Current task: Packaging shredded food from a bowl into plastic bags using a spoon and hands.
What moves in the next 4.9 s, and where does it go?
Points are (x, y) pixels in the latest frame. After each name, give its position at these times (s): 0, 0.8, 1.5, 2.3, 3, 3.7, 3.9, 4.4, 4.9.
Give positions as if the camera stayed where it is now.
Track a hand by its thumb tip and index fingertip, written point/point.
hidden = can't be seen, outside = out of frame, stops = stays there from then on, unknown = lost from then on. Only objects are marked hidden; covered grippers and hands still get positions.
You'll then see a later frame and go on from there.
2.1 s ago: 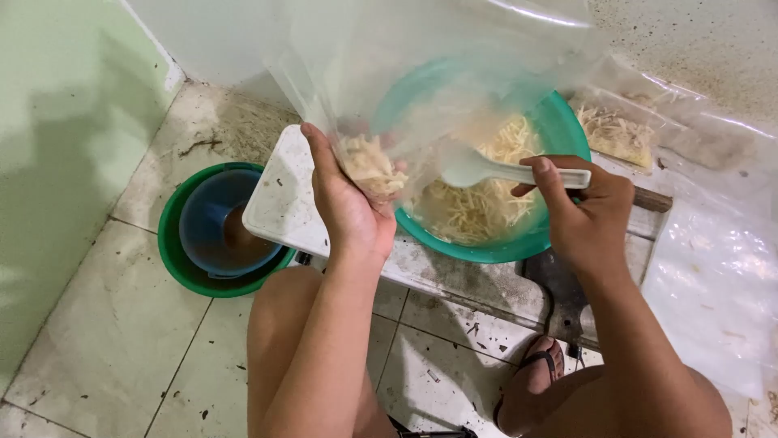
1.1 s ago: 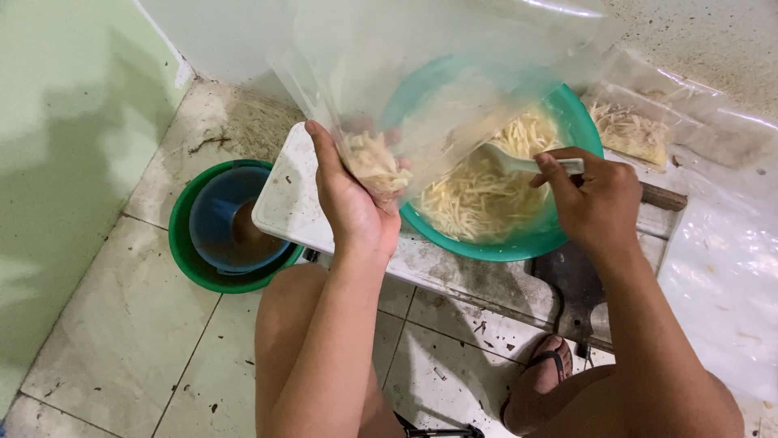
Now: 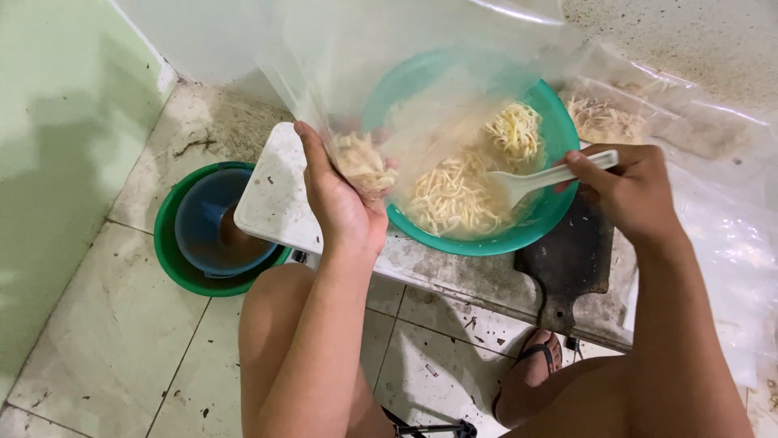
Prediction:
white plastic spoon: (543, 178) (519, 195) (508, 201) (518, 193) (519, 206) (504, 199) (508, 193) (509, 200) (504, 205)
spoonful of shredded food: hidden hidden hidden hidden (471, 226) (454, 221) (457, 211) (461, 221) (458, 226)
right hand: (567, 154)/(558, 175) (544, 186)/(556, 184) (533, 187)/(527, 193) (552, 176)/(548, 184) (554, 192)/(547, 198) (536, 184)/(532, 188) (546, 179)/(541, 182) (538, 178)/(538, 192) (532, 188)/(529, 194)

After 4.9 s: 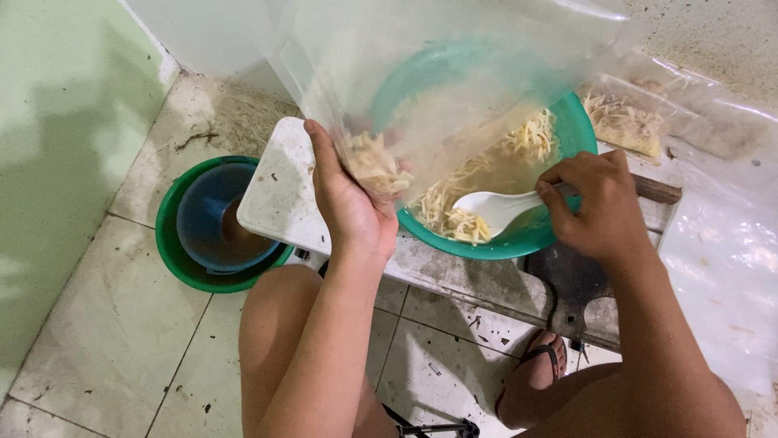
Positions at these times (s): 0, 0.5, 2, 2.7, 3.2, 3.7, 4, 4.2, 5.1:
clear plastic bag with shredded food: (432, 85) (431, 85) (432, 85) (419, 80) (424, 72) (293, 30) (311, 31) (334, 36) (421, 31)
white plastic spoon: (515, 204) (527, 191) (513, 203) (517, 205) (522, 212) (520, 204) (513, 202) (491, 210) (511, 210)
spoonful of shredded food: (467, 225) (479, 209) (465, 224) (471, 225) (481, 227) (474, 216) (469, 215) (449, 227) (468, 228)
left hand: (310, 128)/(351, 107) (312, 129)/(347, 106) (314, 126)/(353, 107) (313, 129)/(358, 113) (316, 132)/(354, 109) (323, 115)/(350, 114) (284, 72)/(327, 72) (321, 95)/(356, 93) (311, 86)/(374, 78)
right hand: (545, 187)/(542, 193) (561, 175)/(559, 183) (539, 183)/(538, 193) (533, 188)/(548, 195) (538, 193)/(560, 207) (541, 195)/(549, 199) (531, 185)/(546, 188) (507, 197)/(523, 196) (528, 195)/(545, 199)

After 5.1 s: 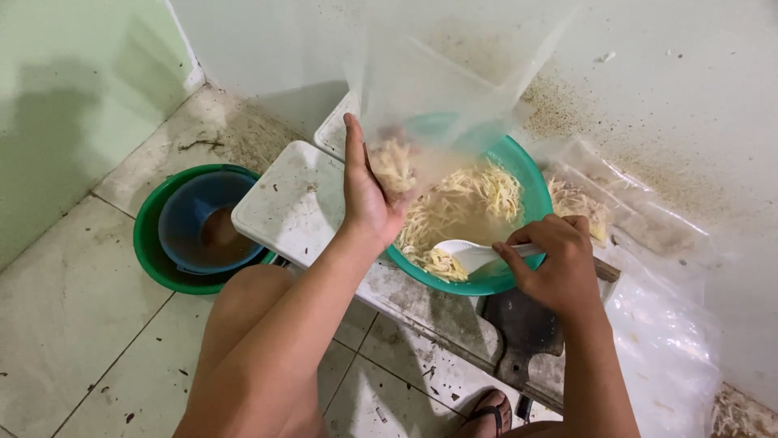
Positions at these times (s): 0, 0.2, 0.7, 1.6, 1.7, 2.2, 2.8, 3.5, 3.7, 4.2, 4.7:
clear plastic bag with shredded food: (438, 97) (459, 112) (465, 106) (456, 121) (458, 119) (450, 117) (449, 114) (443, 115) stops
white plastic spoon: (484, 254) (480, 252) (487, 242) (484, 257) (482, 257) (488, 238) (580, 205) (563, 229) (541, 242) (525, 238) (514, 250)
spoonful of shredded food: (445, 264) (439, 261) (441, 246) (447, 263) (447, 263) (439, 231) (524, 185) (510, 234) (491, 259) (476, 249) (468, 268)
left hand: (346, 117)/(394, 124) (347, 115)/(391, 119) (349, 116)/(380, 110) (350, 117)/(385, 114) (351, 115)/(387, 113) (338, 125)/(376, 116) (341, 131)/(385, 118) (346, 133)/(376, 118) (346, 133)/(384, 121) stops
right hand: (499, 244)/(513, 250) (492, 242)/(507, 248) (502, 227)/(508, 237) (501, 253)/(508, 255) (499, 251)/(505, 254) (526, 244)/(514, 231) (616, 216)/(615, 220) (617, 215)/(613, 225) (593, 216)/(584, 233) (565, 217)/(555, 226) (553, 222)/(544, 235)

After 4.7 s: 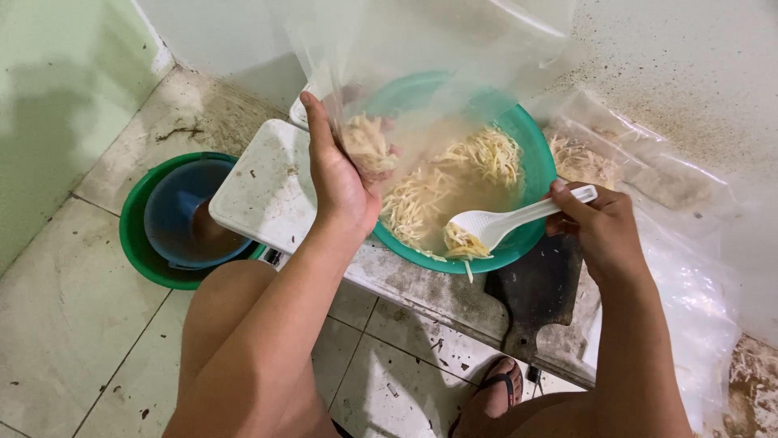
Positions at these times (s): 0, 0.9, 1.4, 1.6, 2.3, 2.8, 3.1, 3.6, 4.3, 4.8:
clear plastic bag with shredded food: (419, 73) (421, 72) (423, 72) (424, 73) (421, 60) (422, 62) (421, 62) (429, 68) (445, 78) (471, 77)
white plastic spoon: (513, 219) (507, 228) (509, 229) (507, 229) (528, 199) (554, 185) (553, 185) (491, 221) (522, 200) (723, 126)
spoonful of shredded food: (464, 242) (457, 247) (457, 249) (458, 248) (472, 212) (503, 190) (501, 192) (439, 242) (465, 216) (632, 125)
left hand: (305, 100)/(358, 87) (304, 99)/(356, 86) (307, 101)/(362, 89) (307, 99)/(362, 88) (304, 100)/(362, 89) (305, 100)/(360, 90) (302, 98)/(362, 87) (301, 92)/(352, 89) (316, 97)/(347, 83) (340, 85)/(383, 88)
right hand: (555, 185)/(545, 200) (556, 205)/(542, 216) (557, 208)/(544, 218) (556, 205)/(542, 216) (577, 174)/(569, 192) (609, 165)/(614, 182) (615, 172)/(619, 184) (541, 191)/(530, 203) (576, 171)/(567, 186) outside

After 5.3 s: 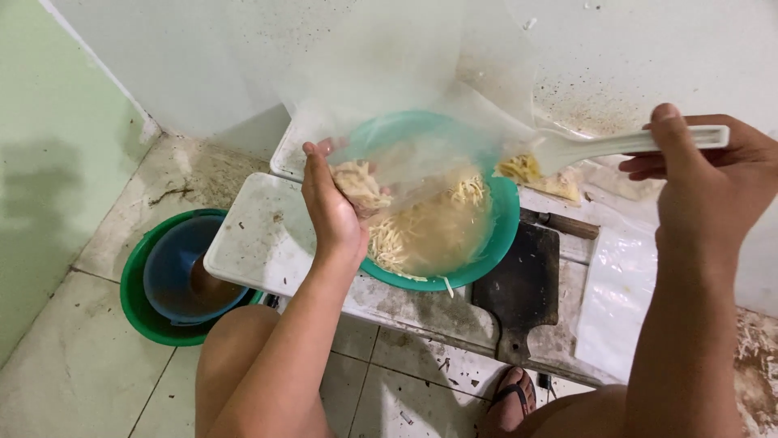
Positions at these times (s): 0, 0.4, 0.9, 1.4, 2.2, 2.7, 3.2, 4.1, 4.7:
clear plastic bag with shredded food: (413, 122) (424, 134) (457, 141) (484, 162) (520, 194) (519, 184) (515, 182) stops
white plastic spoon: (596, 147) (616, 144) (716, 182) (700, 186) (526, 197) (493, 210) (499, 202) (521, 189) (518, 206)
spoonful of shredded food: (519, 167) (537, 151) (636, 176) (603, 183) (439, 197) (407, 193) (405, 197) (408, 200) (406, 203)
left hand: (305, 150)/(341, 141) (308, 149)/(346, 144) (334, 155)/(373, 158) (363, 175)/(402, 173) (371, 185)/(409, 178) (362, 181)/(398, 176) (362, 179)/(395, 173) (368, 175)/(410, 179) (360, 176)/(407, 179)
right hand: (658, 104)/(649, 125) (697, 105)/(691, 121) outside outside (566, 173)/(580, 184) (535, 223)/(537, 208) (545, 225)/(542, 207) (580, 209)/(580, 194) (568, 211)/(572, 201)

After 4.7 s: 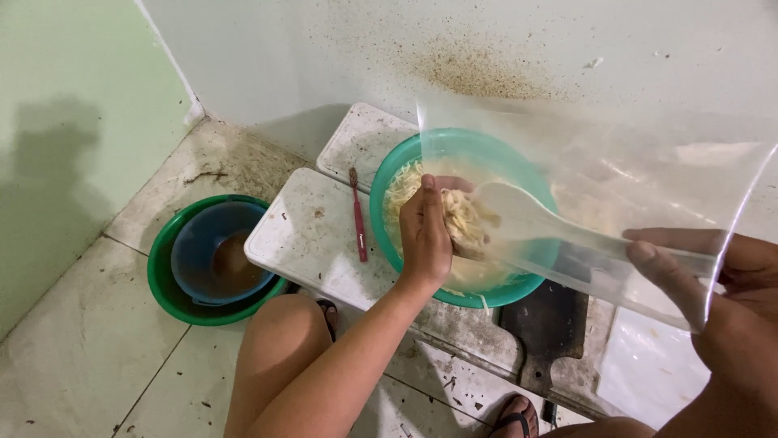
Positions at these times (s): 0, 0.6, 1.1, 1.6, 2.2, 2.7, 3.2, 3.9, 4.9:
white plastic spoon: (577, 234) (574, 234) (571, 234) (580, 236) (607, 227) (557, 247) (554, 253) (587, 228) (572, 232)
spoonful of shredded food: (464, 215) (458, 215) (455, 215) (458, 215) (456, 212) (452, 203) stops
right hand: (632, 245)/(634, 236) (648, 238)/(651, 236) (633, 241)/(640, 232) (643, 247)/(645, 241) (676, 237)/(677, 229) (628, 250)/(623, 240) (633, 265)/(628, 251) (666, 231)/(667, 227) (627, 245)/(630, 236)

